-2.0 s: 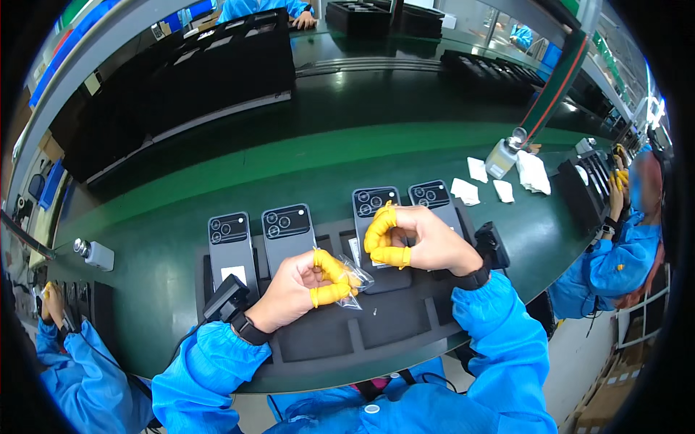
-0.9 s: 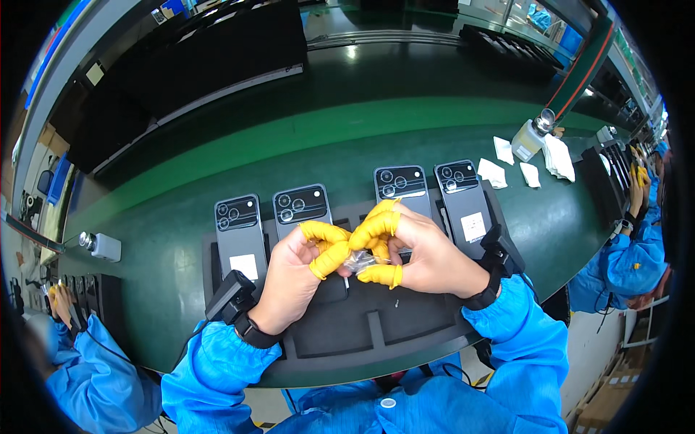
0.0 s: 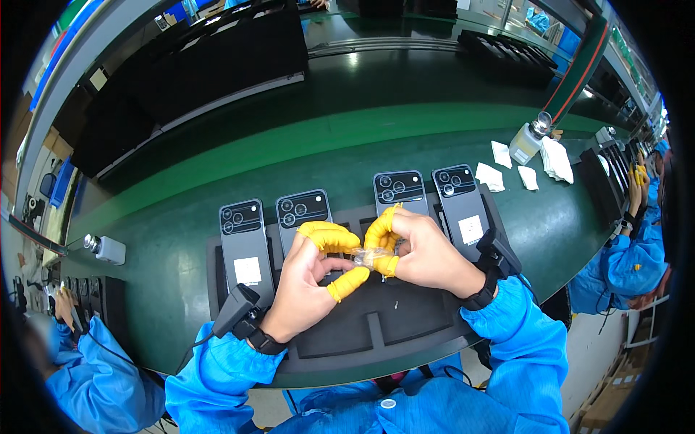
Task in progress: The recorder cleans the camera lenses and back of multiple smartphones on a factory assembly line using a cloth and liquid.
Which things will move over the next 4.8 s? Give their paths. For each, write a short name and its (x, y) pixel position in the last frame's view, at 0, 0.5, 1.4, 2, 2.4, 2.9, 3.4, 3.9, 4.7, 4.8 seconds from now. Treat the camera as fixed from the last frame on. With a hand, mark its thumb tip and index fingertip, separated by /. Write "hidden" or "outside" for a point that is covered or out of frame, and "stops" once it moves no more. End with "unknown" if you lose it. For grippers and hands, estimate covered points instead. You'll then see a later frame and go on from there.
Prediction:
left hand: (363, 271)/(353, 237) (347, 258)/(337, 243) (383, 319)/(401, 302) (378, 316)/(396, 301) (375, 315)/(394, 302) (376, 313)/(393, 301) (378, 313)/(390, 302) (373, 314)/(393, 299) (370, 323)/(388, 308) (368, 326)/(389, 310)
right hand: (369, 263)/(370, 245) (367, 270)/(358, 247) (560, 304)/(560, 297) (496, 302)/(494, 302) (495, 307)/(491, 306) (494, 289)/(491, 288) (499, 289)/(496, 286) (568, 300)/(573, 290) (503, 160)/(499, 157) (507, 162)/(507, 159)

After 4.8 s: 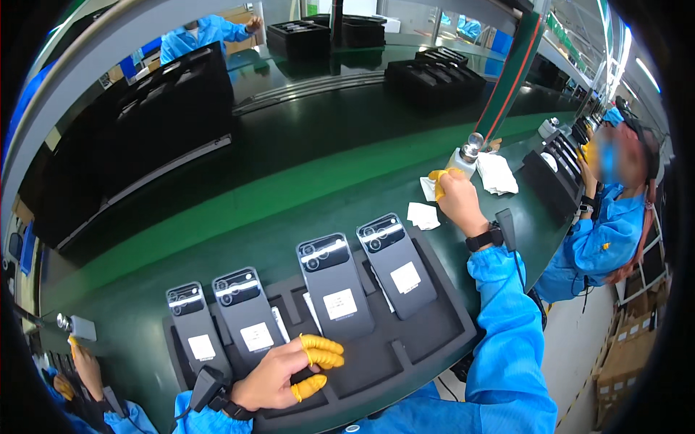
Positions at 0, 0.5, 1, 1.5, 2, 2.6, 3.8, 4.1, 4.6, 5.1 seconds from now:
small white cleaning cloth: (429, 188) (439, 192) (443, 197) (428, 317) (384, 361) (367, 355) (370, 340) (371, 360) (354, 354) (359, 358)
left hand: (324, 381)/(339, 364) (321, 384)/(332, 369) (323, 382)/(330, 368) (326, 364)/(335, 331) (366, 337)/(381, 329) (350, 331)/(357, 322) (357, 337)/(353, 323) (349, 342)/(357, 327) (354, 335)/(361, 317) (330, 322)/(354, 307)
right hand: (444, 187)/(443, 185) (461, 197)/(455, 181) (471, 199)/(467, 182) (446, 286)/(427, 271) (420, 335)/(397, 327) (402, 337)/(380, 302) (395, 330)/(394, 316) (398, 339)/(390, 324) (390, 340)/(396, 307) (372, 353)/(369, 304)

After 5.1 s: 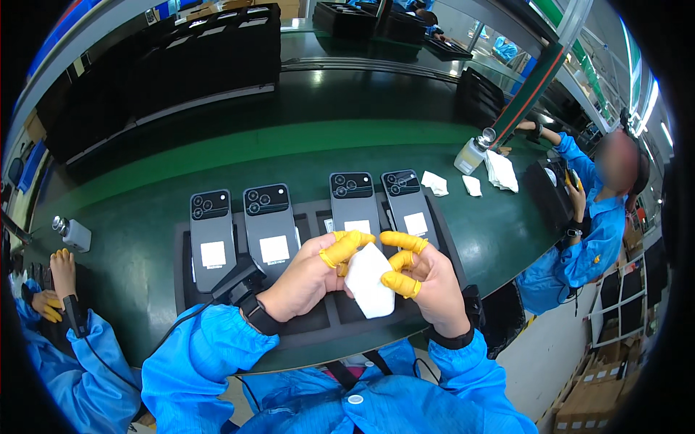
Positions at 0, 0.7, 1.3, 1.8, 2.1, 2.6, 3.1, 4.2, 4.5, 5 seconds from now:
small white cleaning cloth: (370, 280) (371, 279) (377, 263) (369, 266) (364, 260) (372, 257) (369, 254) (364, 256) (360, 263) (477, 164)
left hand: (351, 240)/(369, 238) (376, 280)/(373, 239) (373, 270)/(370, 238) (368, 261)/(369, 249) (362, 253)/(361, 239) (365, 267)/(367, 227) (363, 266)/(360, 247) (360, 255)/(359, 244) (356, 249)/(354, 238) (337, 237)/(362, 233)
right hand: (381, 281)/(383, 239) (384, 270)/(386, 228) (390, 261)/(401, 216) (388, 257)/(396, 216) (375, 272)/(389, 220) (382, 265)/(390, 237) (376, 266)/(381, 242) (371, 270)/(380, 226) (359, 282)/(360, 238) (474, 173)/(479, 162)

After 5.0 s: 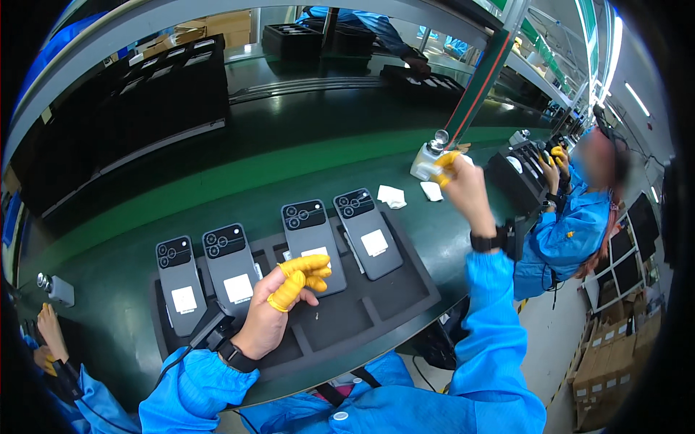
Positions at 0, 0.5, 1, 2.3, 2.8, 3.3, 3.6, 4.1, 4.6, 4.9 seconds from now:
small white cleaning cloth: (431, 169) (437, 149) (434, 151) (362, 212) (398, 185) (368, 202) (419, 177) (411, 183) (359, 200) (409, 186)
left hand: (290, 271)/(318, 261) (314, 281)/(332, 275) (375, 313)/(387, 284) (379, 317)/(387, 287) (380, 319)/(389, 287) (378, 319)/(388, 287) (378, 321)/(390, 287) (358, 316)/(389, 285) (372, 317)/(388, 288) (377, 316)/(390, 285)
right hand: (429, 179)/(433, 167) (445, 151)/(441, 143) (446, 161)/(443, 157) (375, 234)/(361, 220) (413, 193)/(404, 182) (384, 207)/(374, 197) (427, 185)/(427, 178) (421, 190)/(419, 180) (373, 206)/(362, 194) (416, 195)/(413, 189)

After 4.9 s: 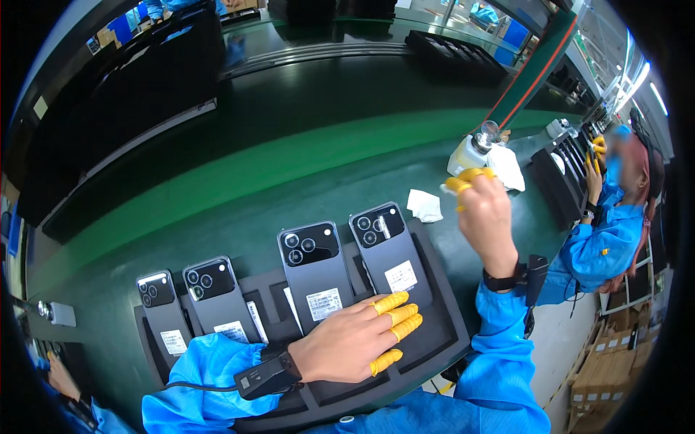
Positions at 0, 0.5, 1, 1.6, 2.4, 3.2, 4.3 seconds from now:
small white cleaning cloth: (450, 189) (387, 241) (344, 248) (365, 299) (362, 294) (289, 313) (288, 306)
left hand: (398, 353)/(417, 317) (337, 374)/(357, 340) (339, 370)/(358, 339) (339, 368)/(356, 337) (312, 381)/(330, 348) (285, 377)/(290, 351) (264, 368)/(282, 343)
right hand: (458, 202)/(454, 194) (417, 246)/(398, 231) (377, 260)/(357, 244) (393, 308)/(371, 293) (396, 305)/(367, 290) (334, 312)/(302, 310) (330, 308)/(301, 302)

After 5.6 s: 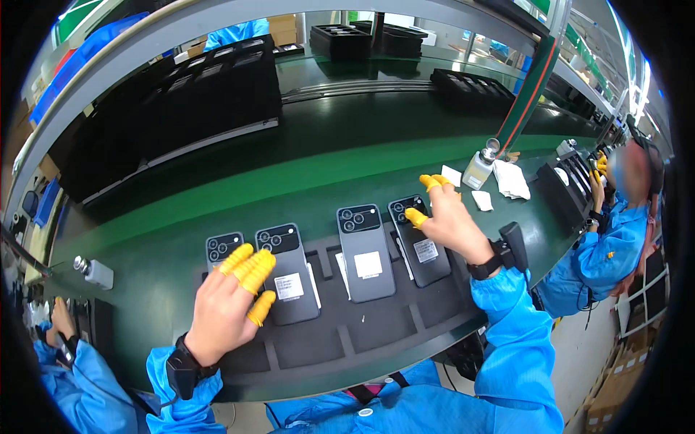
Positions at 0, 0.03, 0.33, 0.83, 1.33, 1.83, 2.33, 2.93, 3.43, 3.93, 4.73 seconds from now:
gray smartphone with white label: (228, 277) (228, 277) (228, 277) (228, 280) (244, 326) (235, 315) (241, 282) (266, 277) (227, 288) (251, 280) (202, 326)
gray smartphone with white label: (420, 241) (420, 241) (424, 244) (450, 272) (450, 292) (458, 261) (419, 256) (437, 249) (448, 228) (473, 238) (483, 254)
left hand: (266, 300)/(269, 267) (262, 296)/(263, 261) (216, 273)/(194, 241) (235, 242)/(199, 227) (272, 351)/(215, 292) (194, 284)/(181, 249) (171, 264)/(205, 251) (197, 262)/(230, 257) (206, 268)/(251, 264) (234, 267)/(276, 265) (236, 286)/(251, 260)
right hand: (415, 209)/(427, 180) (407, 211)/(422, 180) (402, 215)/(421, 176) (432, 290)/(476, 222) (437, 318)/(468, 266) (466, 239)/(490, 193) (456, 215)/(443, 201) (467, 221)/(473, 191) (472, 211)/(435, 209) (482, 219)/(444, 220) (471, 236)/(437, 223)

